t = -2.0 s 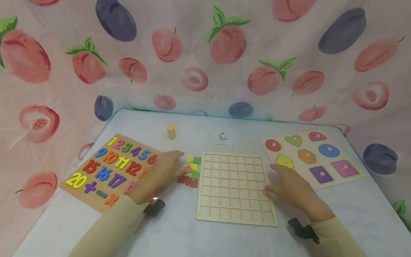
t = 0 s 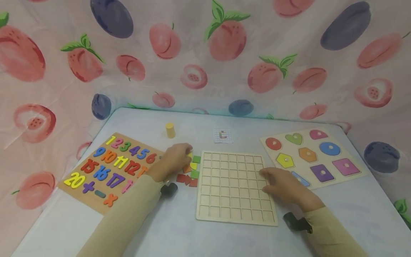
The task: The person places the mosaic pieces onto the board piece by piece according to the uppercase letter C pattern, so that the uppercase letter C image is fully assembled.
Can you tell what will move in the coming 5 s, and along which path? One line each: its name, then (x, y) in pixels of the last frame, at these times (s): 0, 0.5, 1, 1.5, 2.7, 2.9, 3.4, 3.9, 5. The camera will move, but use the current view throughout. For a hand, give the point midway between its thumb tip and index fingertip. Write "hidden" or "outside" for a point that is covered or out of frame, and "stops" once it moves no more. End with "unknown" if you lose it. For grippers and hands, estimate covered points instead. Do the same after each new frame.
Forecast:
yellow curved mosaic piece: (190, 155) (197, 156) (209, 158) (219, 161) (225, 164) stops
left hand: (193, 154) (200, 153) (213, 156) (222, 159) (226, 163) (225, 163) (219, 161) (207, 158) (189, 165)

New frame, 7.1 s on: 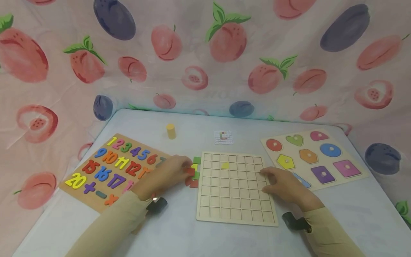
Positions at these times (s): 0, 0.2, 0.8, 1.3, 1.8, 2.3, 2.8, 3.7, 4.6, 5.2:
red square mosaic piece: (191, 172) (199, 170) (224, 164) (232, 164) stops
left hand: (194, 170) (201, 168) (226, 161) (234, 161) (235, 162) (234, 163) (233, 163) (216, 159) (197, 162) (194, 165)

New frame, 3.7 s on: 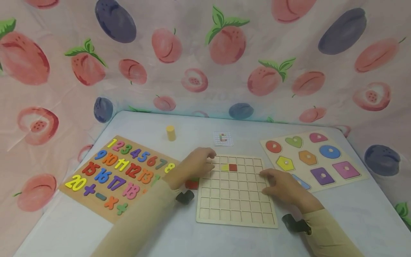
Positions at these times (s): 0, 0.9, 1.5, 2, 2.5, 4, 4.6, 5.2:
yellow curved mosaic piece: (194, 168) (194, 168) (194, 168) (195, 169) (196, 166) (195, 165) (195, 163) (209, 164)
left hand: (216, 160) (197, 164) (194, 166) (194, 167) (198, 165) (196, 162) (195, 161) (209, 162)

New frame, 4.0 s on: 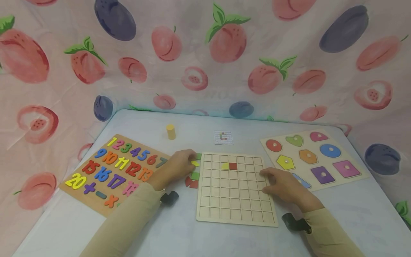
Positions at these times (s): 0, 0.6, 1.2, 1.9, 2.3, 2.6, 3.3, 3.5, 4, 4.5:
yellow curved mosaic piece: (195, 163) (195, 162) (209, 162) (230, 162) (237, 165) (239, 166) stops
left hand: (196, 161) (195, 160) (209, 161) (230, 160) (238, 163) (240, 164) (242, 164) (242, 164) (238, 162) (227, 160)

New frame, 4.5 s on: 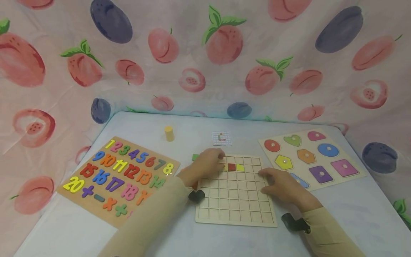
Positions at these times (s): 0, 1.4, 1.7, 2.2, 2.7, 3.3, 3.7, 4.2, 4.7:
green square mosaic piece: (195, 157) (195, 157) (195, 157) (195, 159) (193, 158) (199, 160) (205, 163) (213, 168) (218, 171)
left hand: (225, 161) (200, 156) (198, 156) (195, 158) (195, 156) (201, 157) (206, 160) (214, 164) (220, 168)

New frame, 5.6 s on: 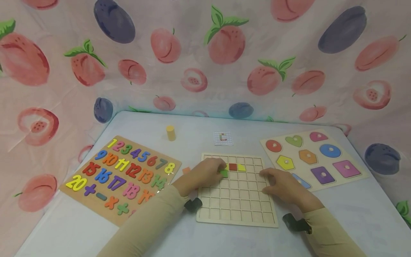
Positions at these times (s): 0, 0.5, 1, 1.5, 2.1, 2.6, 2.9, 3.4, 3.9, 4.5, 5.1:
left hand: (225, 171) (226, 171) (226, 171) (227, 171) (213, 163) (200, 163) (196, 168) stops

